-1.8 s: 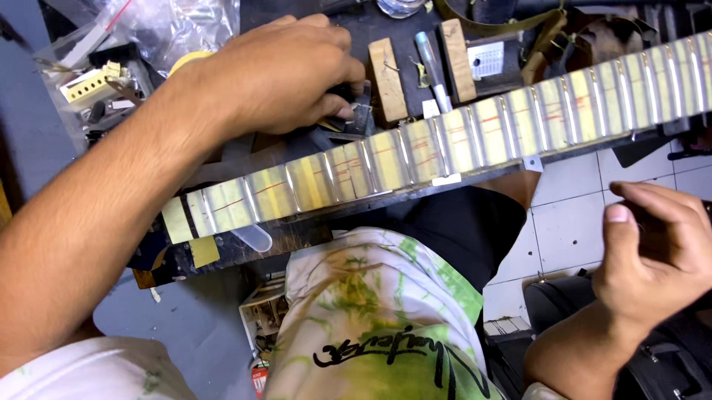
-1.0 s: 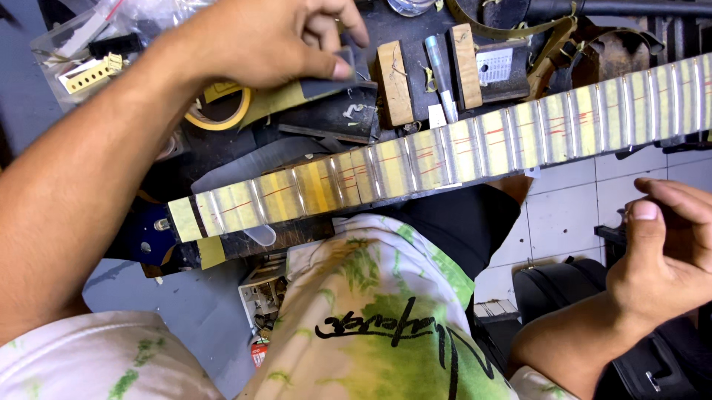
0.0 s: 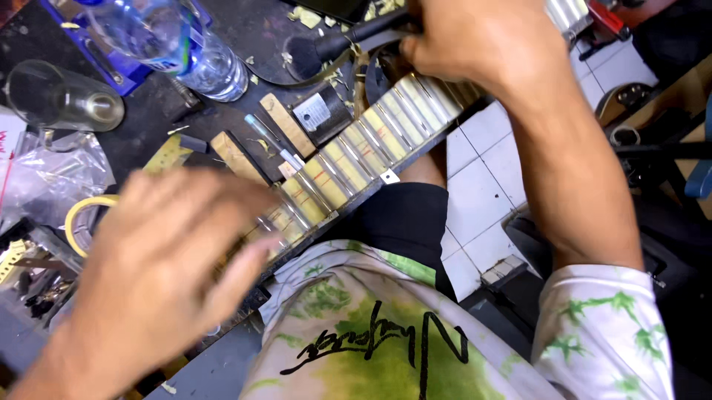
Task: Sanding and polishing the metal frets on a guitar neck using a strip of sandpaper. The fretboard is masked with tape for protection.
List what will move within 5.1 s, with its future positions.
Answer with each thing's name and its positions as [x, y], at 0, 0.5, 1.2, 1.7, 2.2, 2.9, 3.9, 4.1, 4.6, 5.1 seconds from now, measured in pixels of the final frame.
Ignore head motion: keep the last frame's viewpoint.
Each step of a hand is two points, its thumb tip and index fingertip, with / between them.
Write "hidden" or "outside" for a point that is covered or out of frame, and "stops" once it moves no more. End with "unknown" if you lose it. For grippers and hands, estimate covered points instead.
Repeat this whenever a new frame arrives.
long curled yellow and grey Fuji Star sandpaper strip: hidden hidden [355, 282] [319, 279] [372, 296] [378, 316] [367, 321] [367, 324] [365, 330] [380, 327]
left hand: [278, 236]/[274, 206] [285, 314]/[284, 298] [298, 289]/[286, 259] [251, 262]/[249, 247] [317, 281]/[303, 268] [356, 285]/[329, 270] [347, 273]/[327, 254] [346, 274]/[327, 257] [340, 265]/[329, 262] [342, 306]/[336, 288]
right hand: [414, 45]/[432, 34] [414, 25]/[420, 14] [315, 278]/[311, 261] [271, 256]/[279, 238] [315, 277]/[322, 246] [349, 292]/[365, 259] [339, 282]/[359, 249] [340, 283]/[358, 253] [335, 282]/[347, 252] [349, 319]/[356, 280]

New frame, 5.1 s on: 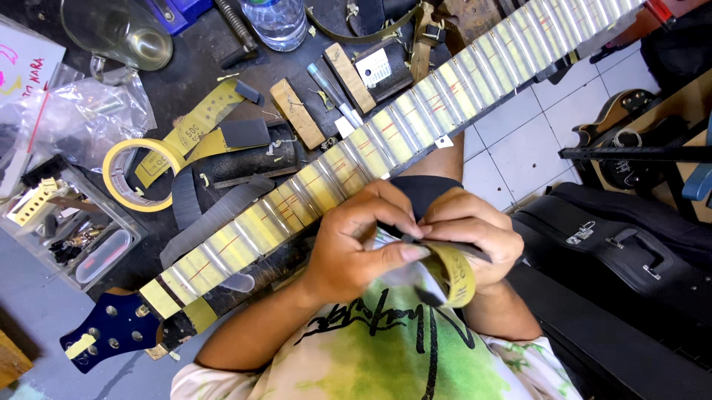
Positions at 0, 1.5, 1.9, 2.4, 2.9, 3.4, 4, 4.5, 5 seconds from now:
long curled yellow and grey Fuji Star sandpaper strip: [456, 272] [403, 212] [357, 158] [350, 156] [367, 175] [377, 187] [389, 203] [385, 190] [366, 164]
left hand: [420, 250]/[414, 233] [327, 192]/[313, 173] [323, 189]/[311, 171] [320, 183]/[309, 172] [322, 183]/[309, 171] [353, 212]/[312, 157] [341, 195]/[315, 158] stops
right hand: [418, 267]/[425, 230] [396, 175]/[406, 161] [366, 114]/[368, 114] [354, 117]/[367, 110] [367, 140]/[377, 126] [360, 173]/[386, 146] [375, 179]/[397, 156] [367, 165]/[389, 145] [351, 132]/[374, 122]

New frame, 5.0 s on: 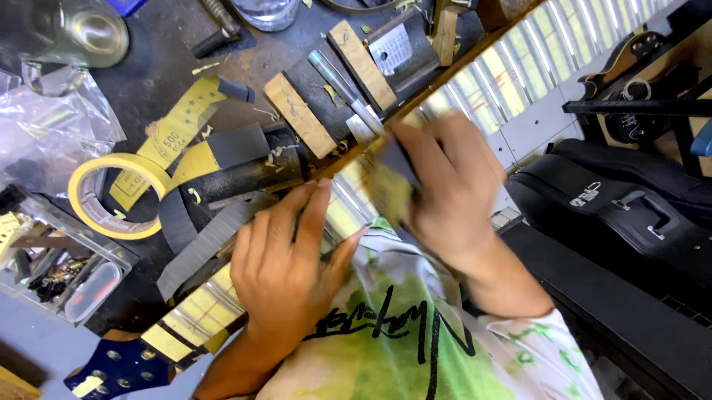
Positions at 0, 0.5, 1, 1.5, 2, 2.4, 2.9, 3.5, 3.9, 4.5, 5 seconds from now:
long curled yellow and grey Fuji Star sandpaper strip: [390, 184] [369, 167] [389, 188] [444, 238] [401, 198] [418, 222] [394, 195] [379, 179] [379, 178] [412, 217] [419, 228]
right hand: [371, 148]/[398, 132] [376, 120]/[385, 119] [381, 141]/[397, 131] [414, 200]/[427, 188] [387, 182]/[405, 143] [400, 181]/[415, 163] [382, 160]/[402, 143] [385, 138]/[394, 129] [380, 132]/[390, 124] [394, 196]/[420, 166] [408, 219]/[423, 179]

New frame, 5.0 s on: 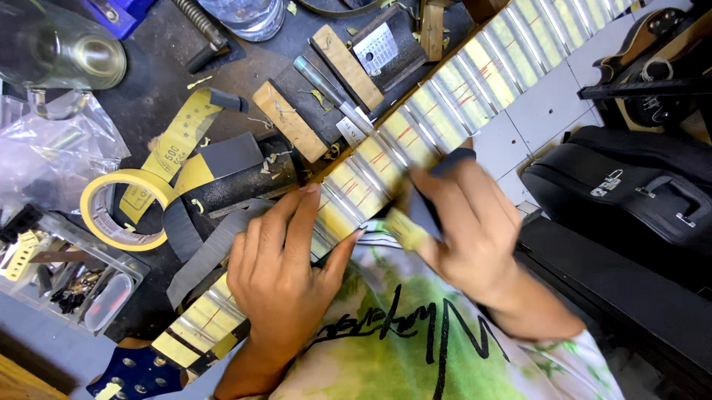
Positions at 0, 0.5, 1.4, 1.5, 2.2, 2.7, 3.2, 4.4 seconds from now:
long curled yellow and grey Fuji Star sandpaper strip: [409, 226] [422, 225] [406, 218] [421, 230] [395, 200] [451, 230] [362, 170] [503, 326]
left hand: [360, 228]/[316, 190] [356, 228]/[316, 194] [361, 231]/[318, 193] [361, 230]/[320, 193] [367, 229]/[318, 188] [363, 228]/[320, 193] [365, 232]/[317, 194] [435, 306]/[439, 287]
right hand: [396, 217]/[412, 176] [409, 204]/[428, 179] [390, 214]/[412, 161] [406, 225]/[427, 177] [385, 162]/[399, 144] [427, 191]/[436, 181] [378, 130]/[378, 132] [437, 317]/[442, 276]

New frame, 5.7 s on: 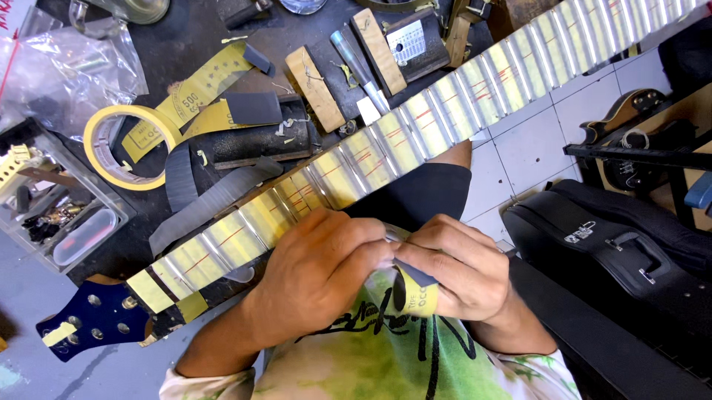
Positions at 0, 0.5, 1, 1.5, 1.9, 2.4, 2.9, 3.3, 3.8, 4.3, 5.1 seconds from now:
long curled yellow and grey Fuji Star sandpaper strip: [417, 291] [459, 270] [410, 223] [365, 178] [360, 170] [345, 167] [349, 168] [344, 163] [354, 173] [365, 180] [366, 179]
left hand: [389, 258]/[384, 248] [314, 229]/[325, 221] [310, 201]/[291, 178] [303, 206]/[292, 179] [306, 205]/[294, 179] [312, 206]/[300, 175] [315, 208]/[300, 177] [316, 208]/[301, 175] [321, 212]/[303, 175] [332, 223]/[299, 165] [332, 221]/[299, 164]
right hand: [393, 280]/[393, 244] [406, 235]/[418, 226] [389, 185]/[405, 177] [361, 144]/[374, 133] [354, 140]/[371, 136] [360, 125]/[369, 130] [356, 130]/[369, 131] [359, 118]/[375, 139] [361, 132]/[372, 127] [359, 140]/[380, 135] [344, 160]/[380, 138]

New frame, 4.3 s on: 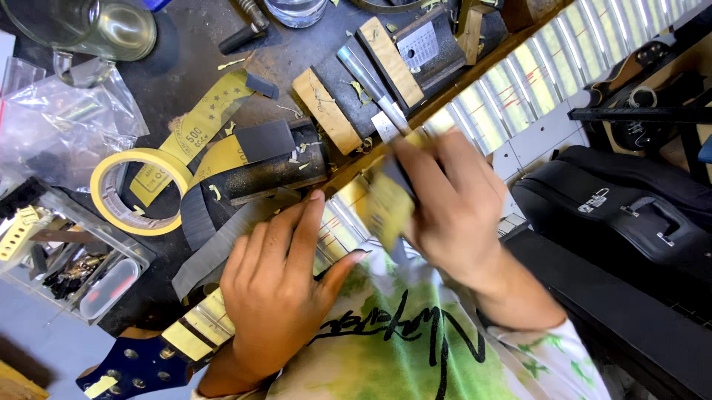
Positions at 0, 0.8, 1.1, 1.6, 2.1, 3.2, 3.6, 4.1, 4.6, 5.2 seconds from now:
long curled yellow and grey Fuji Star sandpaper strip: [390, 204] [392, 203] [433, 247] [442, 257] [422, 242] [397, 223] [388, 212] [414, 235] [431, 251] [391, 215]
right hand: [380, 163]/[401, 154] [367, 188]/[401, 157] [408, 245]/[435, 199] [427, 226]/[441, 216] [403, 212]/[421, 184] [387, 205]/[406, 174] [387, 176]/[399, 156] [395, 236]/[421, 185] [412, 237]/[436, 202] [379, 186]/[399, 166]

